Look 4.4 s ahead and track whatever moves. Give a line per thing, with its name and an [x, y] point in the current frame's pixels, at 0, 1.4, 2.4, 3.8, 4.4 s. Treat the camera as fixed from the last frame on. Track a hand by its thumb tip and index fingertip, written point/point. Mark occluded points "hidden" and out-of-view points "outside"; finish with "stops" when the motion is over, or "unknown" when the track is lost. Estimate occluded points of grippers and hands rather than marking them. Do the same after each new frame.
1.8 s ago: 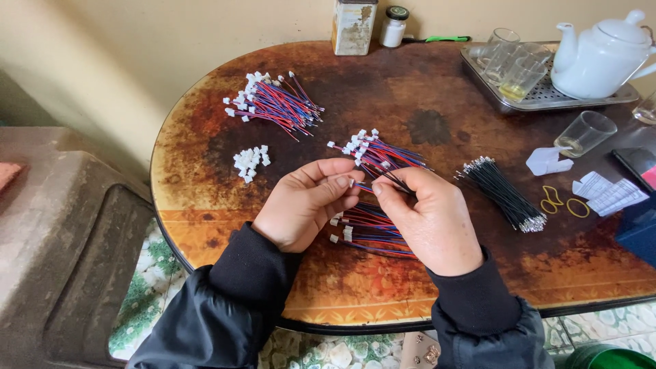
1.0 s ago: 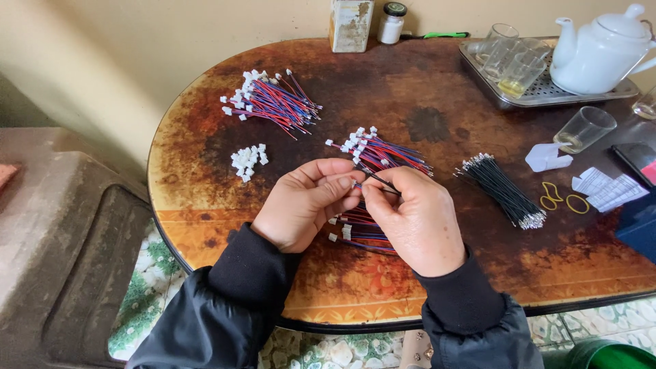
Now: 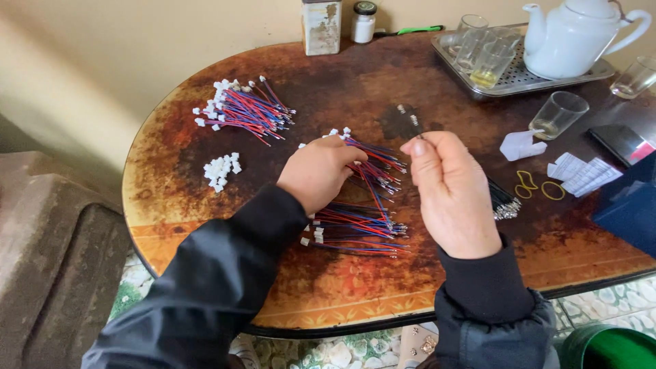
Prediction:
few black wires with metal tips: [417, 128] [389, 168] [352, 174] [355, 183] [352, 184]
red and blue wire pair with white connector: [371, 184] [368, 178] [345, 195] [340, 193] [335, 191]
left hand: [348, 168]/[360, 159] [349, 167]/[349, 152] [328, 184]/[329, 183] [322, 185]/[324, 172] [318, 185]/[321, 173]
right hand: [419, 143]/[406, 151] [390, 170]/[383, 170] [354, 175]/[348, 177] [342, 182]/[349, 182] [341, 183]/[348, 185]

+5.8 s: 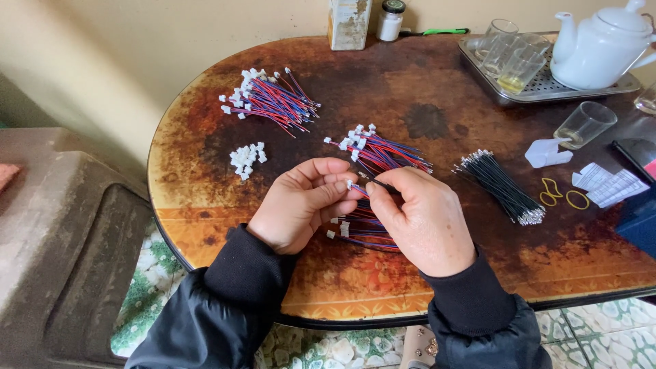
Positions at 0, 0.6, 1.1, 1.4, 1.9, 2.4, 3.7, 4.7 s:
few black wires with metal tips: [381, 183] [377, 185] [373, 184] [373, 183] [375, 185] [441, 150] [445, 165] [407, 177]
red and blue wire pair with white connector: [365, 192] [362, 190] [362, 191] [361, 191] [361, 192] [379, 209] hidden hidden
red and blue wire pair with white connector: hidden hidden hidden hidden hidden hidden [381, 162] [395, 179]
left hand: [346, 183]/[346, 168] [348, 182]/[346, 170] [350, 182]/[349, 172] [351, 183]/[350, 174] [352, 184]/[350, 171] [345, 195]/[347, 182] [358, 160]/[355, 153] [385, 172]/[383, 165]
right hand: [372, 181]/[373, 183] [369, 182]/[372, 183] [364, 184]/[368, 185] [366, 184]/[368, 185] [364, 187]/[367, 187] [424, 158]/[406, 164] [441, 171]/[437, 174] [407, 181]/[404, 180]

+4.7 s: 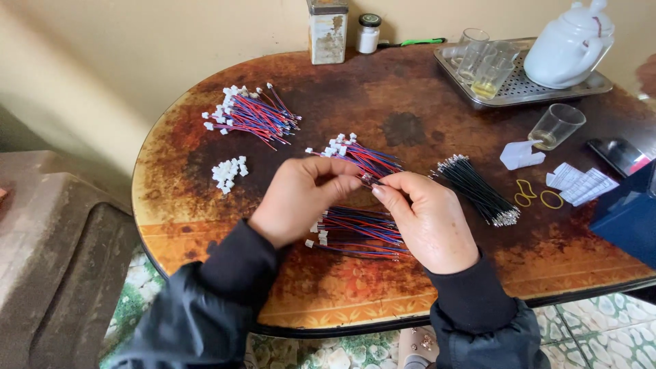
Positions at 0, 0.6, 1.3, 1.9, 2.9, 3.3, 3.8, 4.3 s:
few black wires with metal tips: [379, 182] [376, 181] [370, 186] [372, 188] [362, 193] [448, 151] [408, 167] [396, 178]
red and blue wire pair with white connector: [369, 184] [350, 189] [351, 195] [352, 196] [348, 202] hidden hidden hidden
left hand: [359, 179]/[358, 171] [335, 186]/[345, 184] [334, 191]/[340, 174] [335, 192]/[341, 174] [341, 197]/[344, 176] [324, 194]/[329, 186] [341, 170]/[343, 166] [331, 174]/[337, 169]
right hand: [379, 186]/[377, 185] [358, 188]/[358, 190] [355, 188]/[360, 190] [360, 189]/[360, 192] [353, 192]/[354, 193] [432, 156]/[412, 155] [409, 170]/[405, 172] [380, 181]/[380, 181]

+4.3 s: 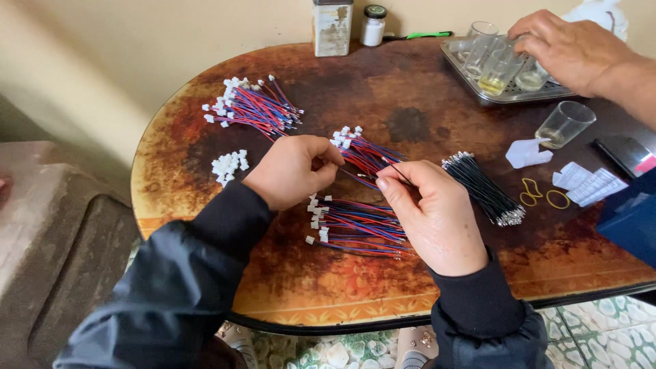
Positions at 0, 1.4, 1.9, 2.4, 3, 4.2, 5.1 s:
few black wires with metal tips: [401, 174] [376, 183] [370, 183] [387, 170] [406, 153] [408, 176] [370, 184]
red and blue wire pair with white connector: [361, 178] [348, 189] [347, 191] [354, 196] hidden hidden hidden
red and blue wire pair with white connector: hidden hidden hidden hidden [340, 155] [321, 118] [342, 172]
left hand: [333, 169]/[339, 164] [329, 184]/[341, 181] [333, 186]/[344, 184] [329, 187]/[338, 185] [311, 147]/[315, 144] [287, 94]/[290, 83] [318, 170]/[321, 159]
right hand: [384, 177]/[384, 177] [358, 184]/[360, 187] [354, 184]/[357, 188] [367, 172]/[360, 175] [409, 163]/[409, 166] [391, 173]/[387, 176] [354, 176]/[353, 179]

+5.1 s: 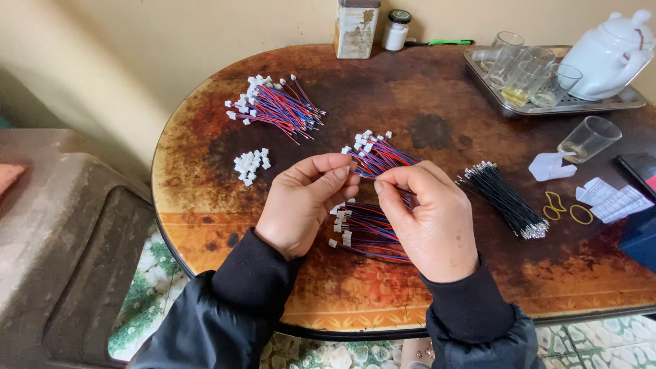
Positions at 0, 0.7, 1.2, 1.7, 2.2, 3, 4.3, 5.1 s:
small bunch of black wires with metal tips: hidden hidden hidden hidden hidden hidden [495, 186] [535, 152]
left hand: [343, 172]/[347, 162] [347, 183]/[352, 169] [349, 186]/[355, 171] [351, 187]/[354, 172] [354, 187]/[360, 175] [349, 172]/[356, 156] [355, 239]/[359, 219] [351, 229]/[355, 234]
right hand: [384, 181]/[382, 184] [383, 185]/[382, 187] [384, 186]/[382, 188] [384, 185]/[383, 188] [375, 190]/[375, 190] [438, 196]/[431, 189] [491, 197]/[501, 193] [543, 167]/[546, 161]

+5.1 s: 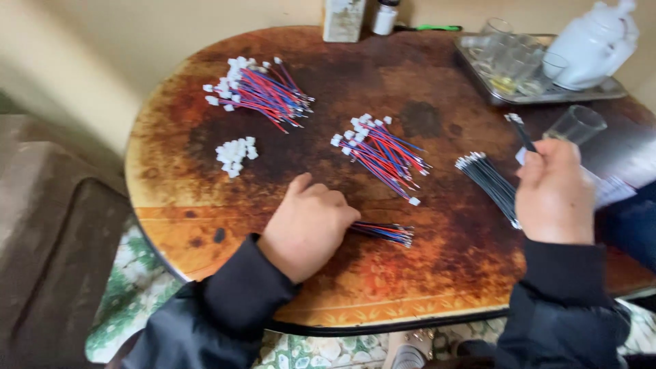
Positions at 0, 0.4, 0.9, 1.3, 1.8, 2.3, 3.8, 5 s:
bundle of red, blue and black wires with white connectors: [359, 228] [367, 231] [340, 227] [311, 222] [300, 241] [170, 165] [196, 178] [197, 170]
small bunch of black wires with metal tips: [527, 141] [518, 139] [512, 141] [494, 142] [486, 136] [495, 135] [490, 137] [521, 150]
left hand: [344, 222]/[348, 227] [350, 215]/[348, 220] [324, 216]/[323, 218] [295, 212]/[295, 214] [294, 217]/[289, 221] [155, 141]/[171, 138] [196, 158]/[215, 160] [351, 147]/[360, 144]
right hand: [534, 157]/[537, 151] [524, 153]/[524, 145] [518, 156]/[516, 146] [504, 155]/[501, 146] [497, 155]/[498, 143] [500, 149]/[496, 141] [497, 151]/[492, 142] [513, 157]/[509, 156]

